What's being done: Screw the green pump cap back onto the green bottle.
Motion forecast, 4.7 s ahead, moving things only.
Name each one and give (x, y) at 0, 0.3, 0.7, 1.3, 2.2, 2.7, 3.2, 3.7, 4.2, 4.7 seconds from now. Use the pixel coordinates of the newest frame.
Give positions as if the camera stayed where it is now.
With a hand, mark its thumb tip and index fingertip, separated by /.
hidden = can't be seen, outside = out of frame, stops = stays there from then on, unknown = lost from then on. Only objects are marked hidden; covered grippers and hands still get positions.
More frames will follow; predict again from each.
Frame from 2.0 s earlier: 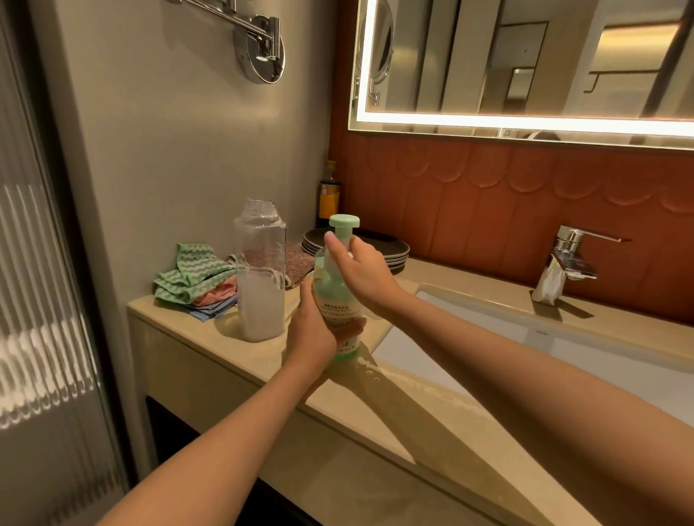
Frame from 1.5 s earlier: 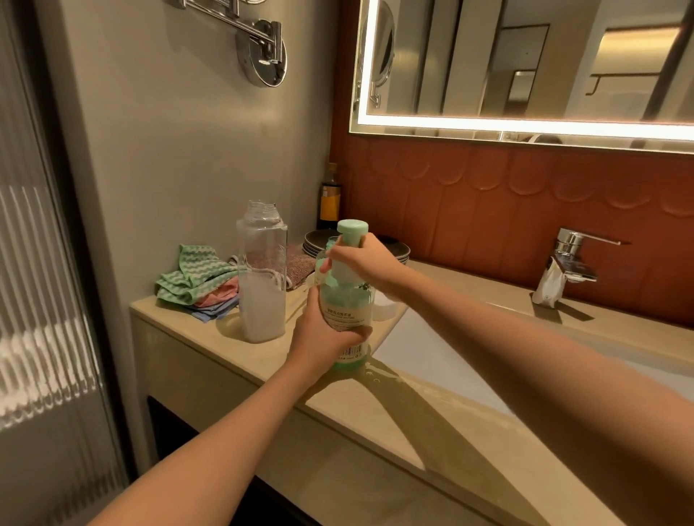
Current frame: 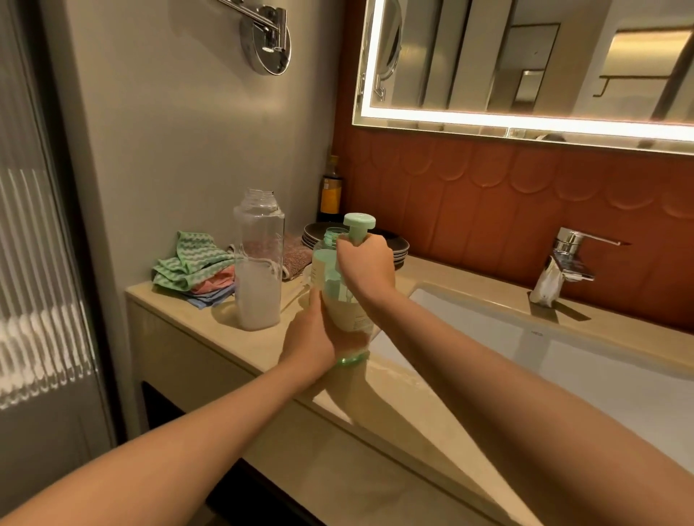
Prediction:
green soap bottle: (345, 317) (347, 318) (346, 313) (350, 312) (342, 311) (337, 314) (331, 312) (337, 312) (343, 309) (345, 309)
left hand: (365, 329)/(327, 285) (366, 348)/(351, 292) (373, 332)/(330, 285) (368, 335)/(338, 292) (362, 337)/(350, 292) (355, 334)/(347, 295) (349, 335)/(341, 297) (361, 331)/(334, 289) (356, 309)/(327, 290) (357, 308)/(338, 289)
right hand: (338, 242)/(339, 249) (327, 248)/(325, 258) (334, 240)/(333, 248) (335, 242)/(334, 250) (325, 242)/(325, 251) (318, 241)/(323, 250) (311, 244)/(314, 254) (320, 247)/(319, 252) (337, 238)/(341, 240) (337, 244)/(338, 247)

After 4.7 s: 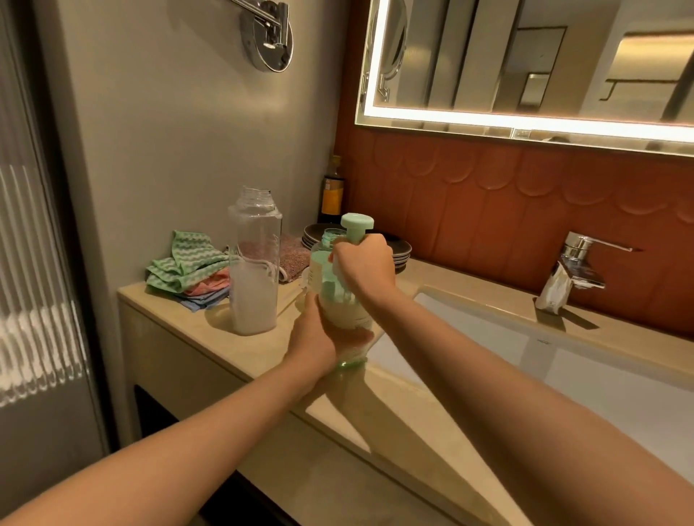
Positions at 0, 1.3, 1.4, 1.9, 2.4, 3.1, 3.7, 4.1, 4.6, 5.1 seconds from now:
green soap bottle: (344, 314) (353, 311) (353, 307) (368, 290) stops
green pump cap with white collar: (355, 234) (372, 235) (371, 232) (384, 223) (383, 230) stops
tall clear bottle: (255, 265) (255, 265) (255, 265) (255, 265) (255, 265) (255, 265) (283, 278) (338, 289) stops
white bottle cap: hidden hidden hidden hidden (393, 293) (400, 284) (405, 276) (388, 200) (346, 205) (344, 208)
green soap bottle: (320, 269) (320, 269) (320, 269) (328, 266) (324, 273) (307, 263) stops
left hand: (356, 313)/(337, 294) (324, 320)/(316, 272) (319, 307)/(306, 261) (340, 277)/(300, 235) (344, 277)/(304, 238) (271, 272)/(218, 227) (316, 294)/(255, 244) (369, 312)/(313, 255) (365, 312)/(325, 267) (365, 311)/(322, 264)
right hand: (337, 247)/(337, 249) (329, 282)/(366, 249) (331, 289)/(371, 252) (357, 290)/(383, 259) (386, 310)/(383, 270) (379, 314)/(366, 291) (388, 284)/(396, 261) (377, 192)/(371, 169) (329, 202)/(310, 182) (320, 210)/(313, 187)

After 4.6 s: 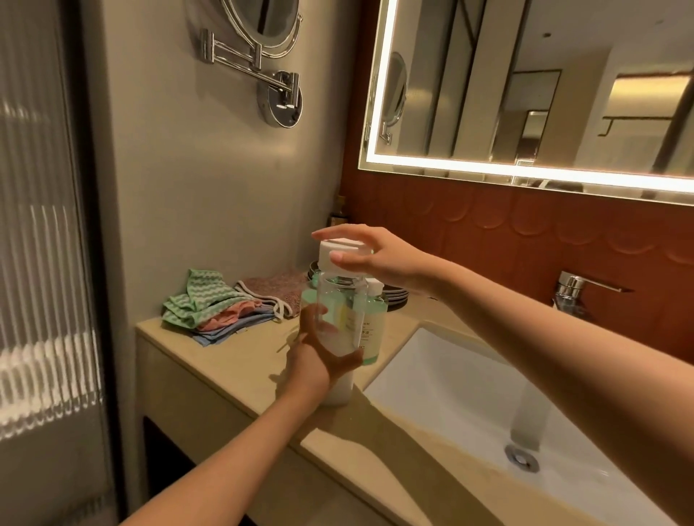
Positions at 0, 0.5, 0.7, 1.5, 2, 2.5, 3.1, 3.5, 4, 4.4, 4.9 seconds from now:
white bottle cap: (342, 257) (340, 259) (340, 257) (339, 259) (341, 261) (345, 268) (342, 266) (343, 271) (344, 274) (333, 262) (354, 265)
left hand: (362, 350)/(326, 307) (362, 349)/(323, 304) (362, 349)/(326, 305) (360, 352)/(322, 310) (363, 350)/(324, 307) (358, 351)/(325, 310) (361, 355)/(321, 312) (359, 353)/(322, 310) (361, 356)/(323, 312) (369, 359)/(323, 312) (282, 345)/(280, 311)
right hand: (327, 254)/(312, 234) (320, 260)/(315, 238) (316, 265)/(312, 233) (332, 275)/(319, 236) (339, 277)/(311, 234) (317, 246)/(332, 205) (328, 268)/(326, 222) (306, 251)/(349, 242) (309, 250)/(338, 244) (298, 263)/(338, 249) (319, 344)/(360, 299)

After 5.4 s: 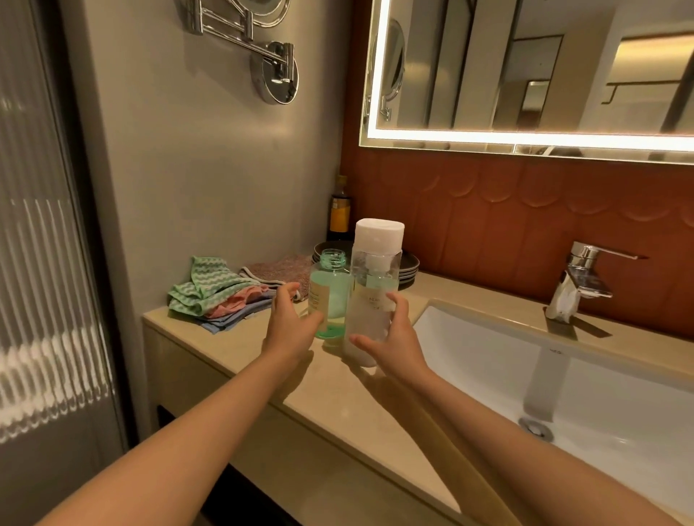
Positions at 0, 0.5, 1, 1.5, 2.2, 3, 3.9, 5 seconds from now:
tall clear bottle: (371, 302) (371, 282) (365, 283) stops
green soap bottle: (330, 295) (330, 295) (330, 295) (315, 294) (318, 327) (338, 330) stops
green pump cap with white collar: hidden hidden hidden (296, 250) (321, 203) (385, 171) (348, 245) (346, 266)
left hand: (322, 305)/(300, 281) (292, 309)/(285, 294) (292, 316)/(297, 322) (259, 283)/(270, 281) (277, 259)/(290, 257) (367, 334)/(328, 290) (368, 340)/(328, 296) (364, 340)/(331, 296)
right hand: (349, 333)/(381, 289) (359, 317)/(382, 287) (349, 290)/(357, 267) (304, 260)/(321, 240) (315, 192)/(334, 207) (363, 162)/(383, 160) (320, 243)/(340, 229) (328, 277)/(345, 257)

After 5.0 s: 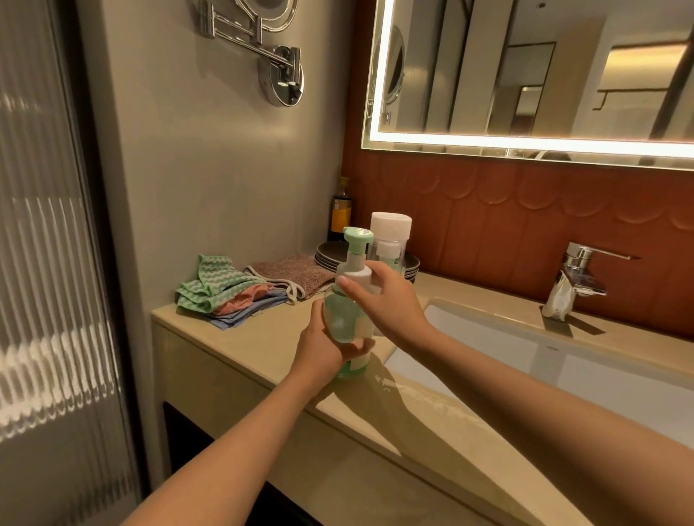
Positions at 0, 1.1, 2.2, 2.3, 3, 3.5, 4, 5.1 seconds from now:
green pump cap with white collar: (356, 264) (356, 261) (353, 260) (353, 259) (356, 253) (356, 255) (359, 253) (364, 253)
left hand: (372, 336)/(339, 293) (369, 339)/(337, 294) (373, 340)/(336, 297) (373, 341)/(337, 301) (370, 334)/(333, 308) (368, 351)/(350, 305) (367, 358)/(357, 311) (378, 351)/(343, 319)
right hand: (338, 274)/(354, 255) (336, 266)/(362, 251) (327, 242)/(340, 242) (318, 242)/(326, 250) (340, 259)/(341, 263) (329, 260)/(328, 264) (330, 262)/(332, 272) (339, 264)/(340, 266)

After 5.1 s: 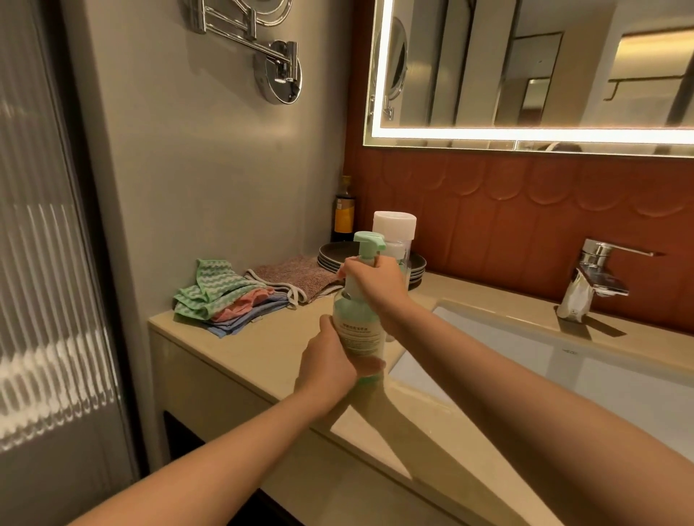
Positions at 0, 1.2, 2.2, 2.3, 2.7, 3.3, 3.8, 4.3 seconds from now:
green soap bottle: (359, 333) (356, 333) (352, 325) (353, 325) (342, 320) (343, 322) (349, 328) (339, 319)
green pump cap with white collar: (367, 255) (362, 256) (360, 252) (360, 253) (353, 247) (355, 247) (354, 252) (355, 246)
left hand: (383, 358)/(345, 325) (379, 351)/(354, 309) (379, 339)/(341, 309) (378, 345)/(345, 303) (350, 315)/(339, 310) (356, 329)/(339, 313) (370, 343)/(348, 308) (341, 315)/(334, 311)
right hand: (340, 267)/(341, 269) (337, 266)/(334, 271) (337, 264)/(335, 265) (335, 265)/(332, 268) (339, 251)/(340, 259) (339, 252)/(339, 262) (328, 264)/(326, 269) (343, 251)/(346, 258)

